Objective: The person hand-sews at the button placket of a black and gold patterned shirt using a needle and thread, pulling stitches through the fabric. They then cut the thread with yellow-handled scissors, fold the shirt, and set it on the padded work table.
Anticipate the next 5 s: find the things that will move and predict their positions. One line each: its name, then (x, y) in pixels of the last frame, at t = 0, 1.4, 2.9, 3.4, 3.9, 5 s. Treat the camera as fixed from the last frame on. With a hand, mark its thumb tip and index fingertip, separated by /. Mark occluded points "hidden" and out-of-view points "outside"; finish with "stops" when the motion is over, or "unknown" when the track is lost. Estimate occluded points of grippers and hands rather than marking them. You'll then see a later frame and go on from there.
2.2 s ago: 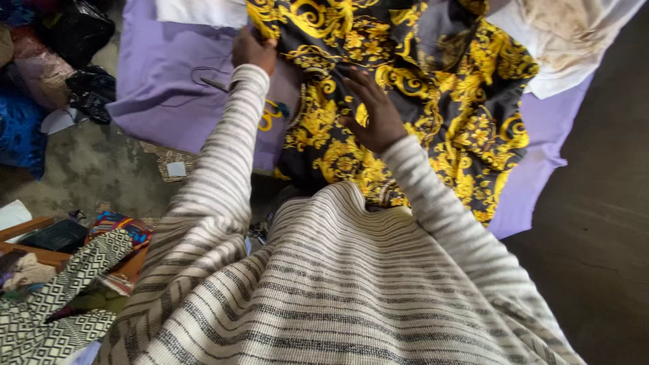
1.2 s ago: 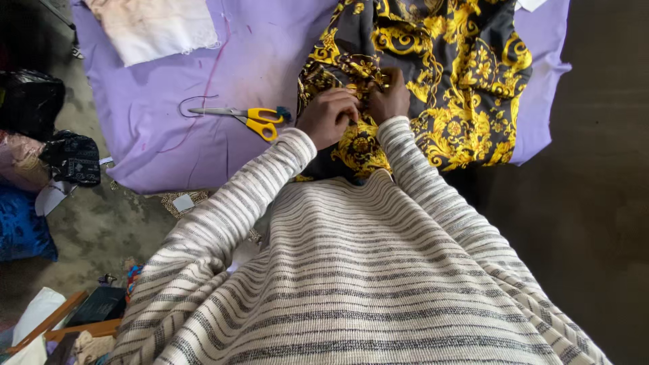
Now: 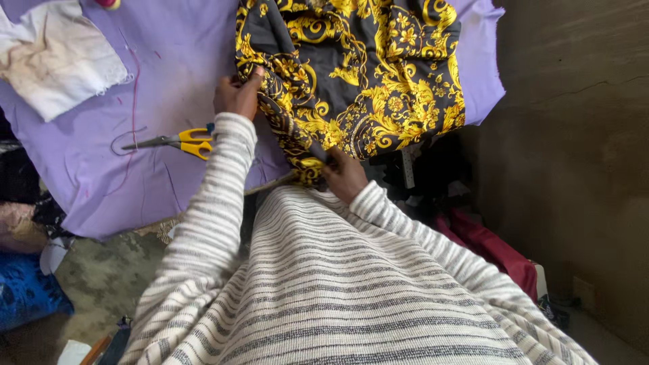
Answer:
black and gold patterned shirt: (350, 76) (370, 99) (360, 82) (377, 38) outside (302, 74)
right hand: (322, 165)/(323, 152) (425, 135)/(428, 140) (422, 74)/(410, 67) outside outside (312, 124)/(302, 78)

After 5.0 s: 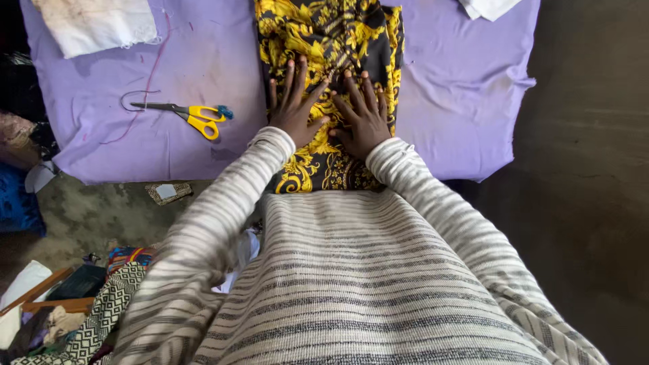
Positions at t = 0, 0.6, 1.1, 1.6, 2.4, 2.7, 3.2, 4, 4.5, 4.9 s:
black and gold patterned shirt: (327, 81) (327, 93) (331, 93) (328, 76) (330, 78) (333, 79) (334, 77) (366, 122) (367, 106) (376, 92)
left hand: (332, 118)/(333, 74) (301, 194)/(311, 149) (287, 151)/(294, 123) (296, 47)/(281, 9) (305, 74)/(256, 33) (286, 68)/(264, 59) (283, 61)/(275, 55) (318, 151)/(320, 140) (323, 128)/(321, 111) (376, 121)/(370, 85)
right hand: (322, 131)/(325, 85) (366, 172)/(351, 151) (373, 141)/(380, 138) (324, 61)/(346, 19) (362, 69)/(390, 41) (420, 81)/(428, 74) (467, 69)/(453, 67) (430, 97)/(443, 85) (353, 100)/(340, 88) (382, 130)/(406, 90)

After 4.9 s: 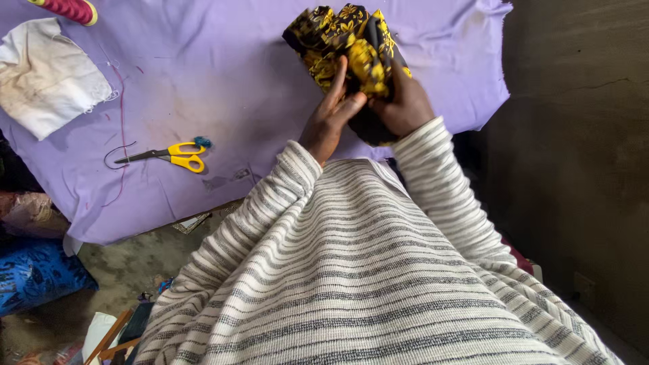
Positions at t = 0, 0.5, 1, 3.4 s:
left hand: (357, 97)/(341, 60) (364, 97)/(373, 50) (357, 91)/(353, 35) unknown
right hand: (367, 103)/(380, 53) (377, 70)/(373, 21) (355, 70)/(380, 44) (260, 152)/(242, 128)

